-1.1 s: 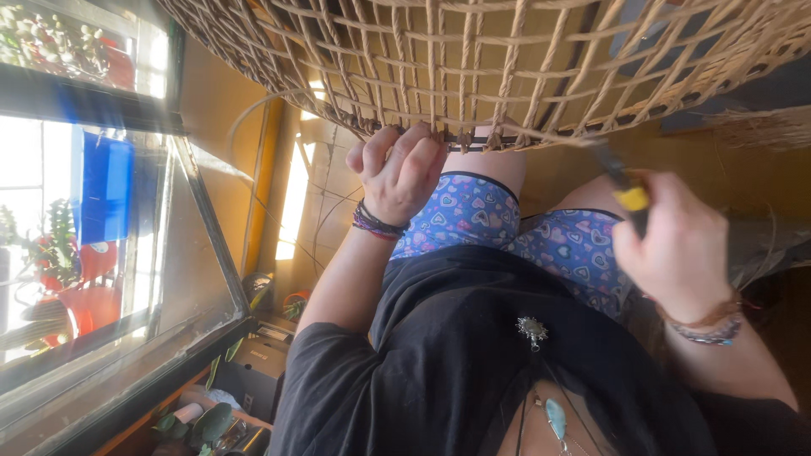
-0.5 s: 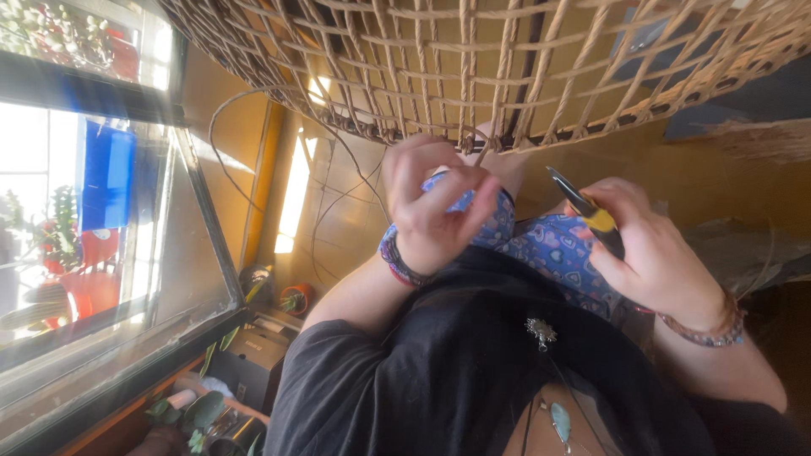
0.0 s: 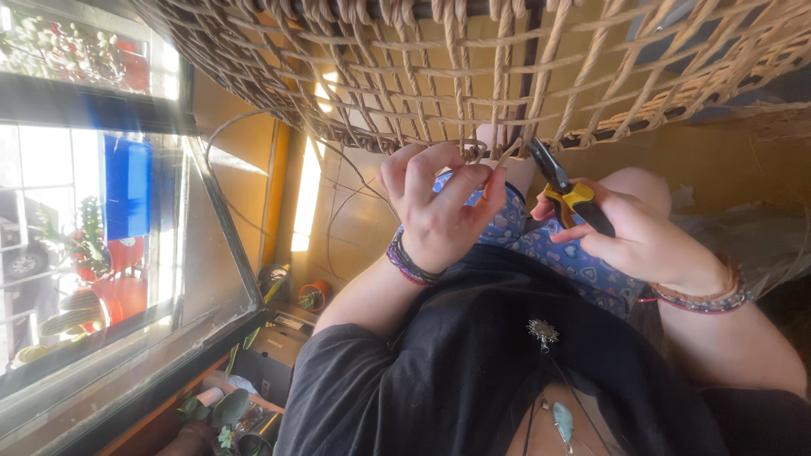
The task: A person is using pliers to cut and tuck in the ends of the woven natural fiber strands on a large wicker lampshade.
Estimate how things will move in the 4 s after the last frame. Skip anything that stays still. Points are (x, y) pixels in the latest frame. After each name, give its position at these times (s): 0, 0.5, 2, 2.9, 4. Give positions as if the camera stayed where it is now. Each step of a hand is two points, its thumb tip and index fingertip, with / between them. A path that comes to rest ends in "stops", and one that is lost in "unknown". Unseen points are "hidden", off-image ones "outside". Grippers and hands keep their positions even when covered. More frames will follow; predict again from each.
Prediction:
yellow and black pliers: (570, 193) (562, 190) (573, 176) (628, 172) outside
large wicker lampshade: (469, 73) (469, 73) (465, 68) (492, 49) (476, 61)
long loose fiber strand: (504, 157) (518, 157) (503, 156) (565, 145) (663, 100)
left hand: (497, 160)/(485, 174) (522, 162)/(502, 188) (474, 171)/(448, 166) (561, 146)/(550, 165) (489, 152)/(491, 173)
right hand: (572, 230)/(541, 205) (576, 232)/(541, 203) (592, 202)/(598, 173) (639, 209)/(598, 200) outside

